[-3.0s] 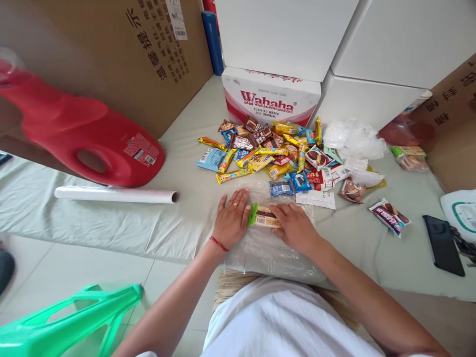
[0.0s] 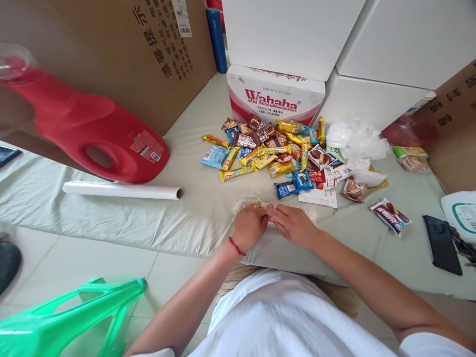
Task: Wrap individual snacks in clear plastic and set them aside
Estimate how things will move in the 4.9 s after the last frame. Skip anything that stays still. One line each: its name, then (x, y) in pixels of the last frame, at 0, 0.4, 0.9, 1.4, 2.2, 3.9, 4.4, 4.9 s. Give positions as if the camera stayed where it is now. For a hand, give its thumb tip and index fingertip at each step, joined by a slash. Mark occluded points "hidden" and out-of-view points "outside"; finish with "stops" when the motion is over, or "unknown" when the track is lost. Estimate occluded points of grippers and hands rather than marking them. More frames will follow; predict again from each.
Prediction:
green-ended wafer snack pack: (266, 211) (269, 215) (269, 215) (273, 215) (278, 216) hidden (416, 156) (414, 159)
clear plastic wrap sheet: (271, 211) (274, 215) (274, 216) (278, 216) (278, 218) hidden (416, 156) (414, 159)
left hand: (265, 214)/(269, 217) (250, 203)/(250, 188) (250, 205)/(245, 198) (264, 216)/(261, 219) (278, 215)/(267, 211) unknown
right hand: (273, 218)/(265, 214) (274, 226)/(259, 222) (272, 232)/(260, 227) (273, 232)/(262, 221) (294, 226)/(292, 227) unknown

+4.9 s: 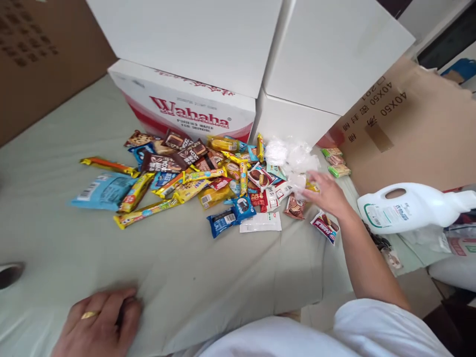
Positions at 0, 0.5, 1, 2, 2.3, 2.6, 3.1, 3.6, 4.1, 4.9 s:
folded translucent plastic piece: (297, 181) (233, 241) (227, 228) (228, 220) (229, 220) (225, 226) (213, 215) (293, 176) (295, 179) (295, 179)
clear plastic wrap sheet: hidden hidden hidden hidden hidden hidden hidden hidden (274, 151) (200, 268)
right hand: (302, 185)/(305, 181) (235, 233)/(230, 231) (238, 233)/(239, 233) (263, 174)/(262, 168) (230, 229)/(232, 229) (217, 238)/(226, 228) (292, 191)/(295, 188) (304, 181)/(300, 179) (318, 201)/(313, 199) (227, 259)/(231, 254)

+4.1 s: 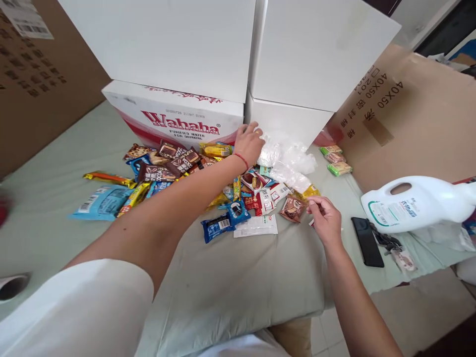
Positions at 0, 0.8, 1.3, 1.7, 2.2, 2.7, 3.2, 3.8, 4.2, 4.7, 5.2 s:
clear plastic wrap sheet: (266, 152) (188, 274) (185, 290) (196, 284) (212, 277) (211, 277) (220, 282) (221, 277) (223, 275) (222, 277) (222, 281)
left hand: (262, 141)/(267, 142) (163, 287)/(170, 290) (156, 317)/(161, 315) (191, 289)/(190, 277) (192, 297)/(199, 291) (184, 266)/(188, 280) (192, 283)/(202, 273) (203, 300)/(209, 284) (212, 296)/(215, 285) (210, 271)/(212, 274) (210, 277)/(207, 275)
right hand: (312, 201)/(308, 199) (214, 265)/(221, 259) (190, 286)/(202, 279) (205, 294)/(200, 295) (232, 267)/(233, 262) (231, 271)/(231, 274) (241, 267)/(244, 267) (232, 276)/(234, 254) (225, 270)/(223, 264) (227, 276)/(225, 272) (229, 279)/(228, 276)

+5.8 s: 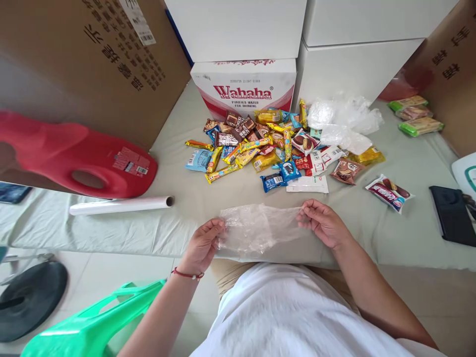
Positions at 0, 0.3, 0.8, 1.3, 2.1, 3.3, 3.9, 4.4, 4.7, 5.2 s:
clear plastic wrap sheet: (259, 227) (251, 225) (283, 210) (278, 217) (252, 218) (258, 222) (258, 225) (267, 218) (263, 220) (262, 223)
left hand: (226, 222)/(221, 225) (238, 240)/(219, 223) (251, 204)/(253, 212) (235, 214)/(234, 221) (235, 236)/(222, 205) (250, 233)/(247, 213) (247, 229)/(243, 208) (257, 246)/(249, 210) (257, 249)/(248, 210) (240, 212)/(241, 195)
right hand: (305, 208)/(305, 209) (296, 209)/(298, 210) (340, 185)/(322, 182) (321, 181)/(319, 185) (270, 195)/(276, 196) (294, 209)/(292, 189) (286, 215)/(287, 197) (310, 195)/(309, 190) (273, 207)/(270, 200) (266, 259)/(266, 261)

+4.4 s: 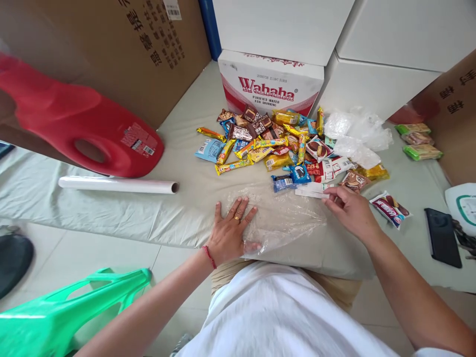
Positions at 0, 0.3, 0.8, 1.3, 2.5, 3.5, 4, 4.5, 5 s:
clear plastic wrap sheet: (274, 218) (270, 219) (269, 222) (276, 222) (251, 217) (333, 238) (327, 238) (320, 231) (280, 226)
left hand: (261, 245)/(256, 209) (261, 248)/(255, 208) (248, 209)/(249, 192) (254, 227)/(249, 190) (219, 213)/(222, 203) (281, 228)/(275, 231) (285, 211)/(281, 212) (281, 208)/(272, 215) (255, 193)/(251, 198)
right hand: (321, 201)/(319, 196) (284, 208)/(281, 201) (271, 260)/(269, 262) (299, 211)/(294, 208) (281, 245)/(265, 247) (290, 224)/(285, 218) (289, 213)/(285, 193) (281, 205)/(285, 183) (280, 216)/(269, 213)

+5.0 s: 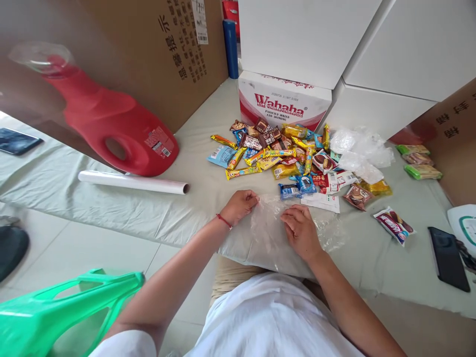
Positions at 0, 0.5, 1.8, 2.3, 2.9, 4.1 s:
clear plastic wrap sheet: (286, 233) (295, 231) (282, 224) (287, 226) (270, 227) (266, 223)
left hand: (263, 199)/(259, 203) (248, 209)/(249, 208) (254, 184)/(248, 184) (257, 196)/(258, 200) (252, 203)/(259, 200) (248, 212)/(248, 192)
right hand: (286, 223)/(276, 220) (262, 234)/(249, 221) (262, 243)/(239, 233) (248, 240)/(234, 223) (217, 269)/(207, 263) (311, 162)/(316, 158)

